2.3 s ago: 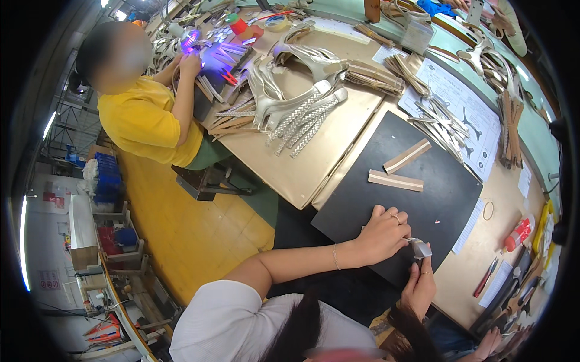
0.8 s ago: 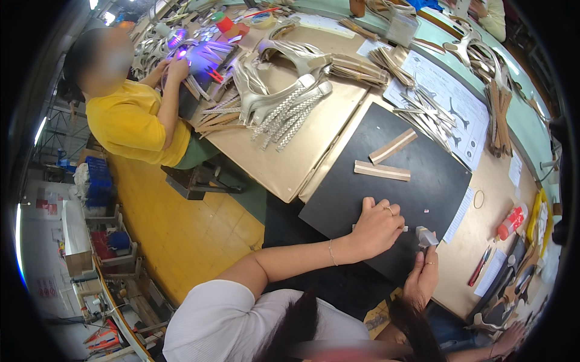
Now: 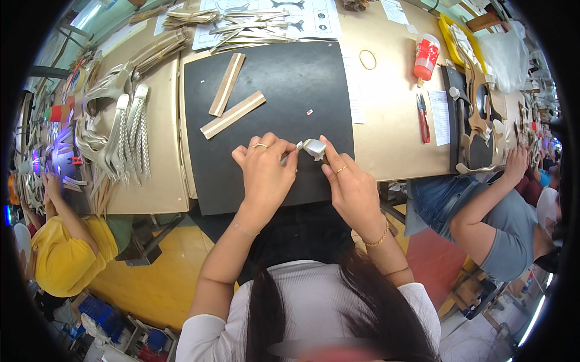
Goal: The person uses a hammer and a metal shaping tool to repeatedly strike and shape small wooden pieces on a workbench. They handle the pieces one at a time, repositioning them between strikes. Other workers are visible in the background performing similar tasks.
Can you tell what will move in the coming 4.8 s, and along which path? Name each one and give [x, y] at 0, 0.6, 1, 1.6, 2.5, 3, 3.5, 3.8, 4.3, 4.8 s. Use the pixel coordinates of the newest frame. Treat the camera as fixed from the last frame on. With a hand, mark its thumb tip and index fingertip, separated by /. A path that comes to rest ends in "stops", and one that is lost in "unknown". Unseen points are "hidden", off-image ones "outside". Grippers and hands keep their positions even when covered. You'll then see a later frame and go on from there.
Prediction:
hammer with metal head and wooden handle: [315, 149] [311, 145] [313, 143] [311, 144] [319, 152] [311, 147] [305, 142] [307, 140] [313, 141] [304, 144]
right hand: [325, 168]/[321, 138] [321, 165]/[319, 130] [324, 165]/[318, 130] [320, 160]/[316, 131] [317, 169]/[312, 138] [315, 169]/[310, 136] [317, 162]/[312, 129] [317, 160]/[312, 129] [316, 162]/[312, 128] [314, 163]/[308, 134]

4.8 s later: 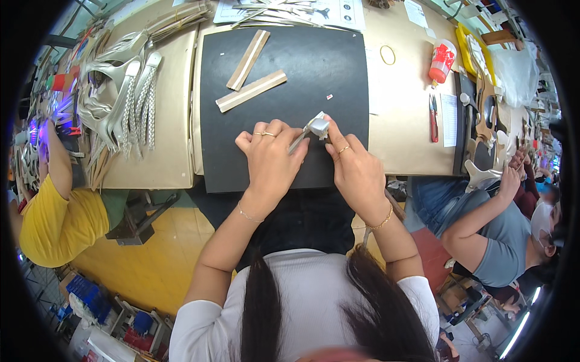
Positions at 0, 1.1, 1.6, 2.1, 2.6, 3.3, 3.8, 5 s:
hammer with metal head and wooden handle: [320, 129] [311, 132] [315, 129] [327, 125] [313, 126] [326, 121] [307, 133] [322, 125]
narrow folded silver strip: [302, 137] [301, 132] [300, 136] [302, 134] [303, 129] [304, 128] [305, 124] [312, 120]
left hand: [303, 139]/[298, 134] [298, 142]/[295, 140] [293, 145]/[290, 143] [293, 145]/[291, 145] [297, 139]/[294, 137] [294, 141]/[291, 141] [290, 146]/[287, 144] [302, 143]/[300, 138]
right hand: [328, 149]/[326, 118] [324, 153]/[319, 121] [326, 149]/[322, 117] [328, 148]/[329, 112] [323, 147]/[319, 116] [325, 146]/[324, 111] [317, 154]/[312, 121] [330, 145]/[324, 114]

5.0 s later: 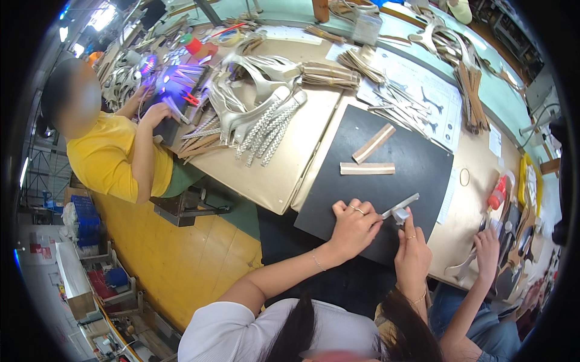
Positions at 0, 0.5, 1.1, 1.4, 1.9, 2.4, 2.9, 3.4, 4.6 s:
hammer with metal head and wooden handle: [401, 216] [401, 213] [401, 213] [397, 214] [396, 213] [394, 216] [387, 219] [384, 219] [414, 204]
left hand: [379, 223]/[379, 219] [377, 218]/[375, 217] [376, 219]/[375, 216] [377, 219]/[375, 216] [377, 219]/[374, 217] [373, 221]/[371, 217] [373, 222]/[371, 217] [368, 224]/[367, 219] [391, 210]/[392, 200]
right hand: [399, 234]/[406, 209] [400, 231]/[408, 207] [399, 229]/[409, 204] [396, 231]/[405, 206] [394, 234]/[404, 207] [393, 236]/[403, 209] [388, 237]/[398, 211] [384, 238]/[393, 211] [411, 223]/[424, 199]

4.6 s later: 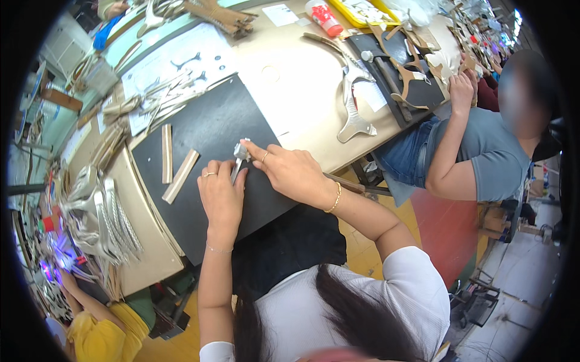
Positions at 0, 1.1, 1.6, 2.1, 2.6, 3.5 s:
hammer with metal head and wooden handle: [243, 151] [292, 139] [288, 140] [276, 146] [265, 156] [257, 171]
flat tan strip with pale center stripe: [167, 154] [167, 154] [168, 153] [161, 125] [240, 188] [244, 182]
left hand: [241, 172]/[232, 165] [240, 140]/[234, 134] [169, 135]/[152, 132] [160, 127]/[154, 122] [237, 186]/[236, 178] [246, 186]/[245, 181]
right hand: [260, 166]/[245, 138] [297, 144]/[286, 146] [292, 148]/[280, 145] [279, 155]/[271, 141] [273, 169]/[267, 149] [273, 183]/[259, 159]

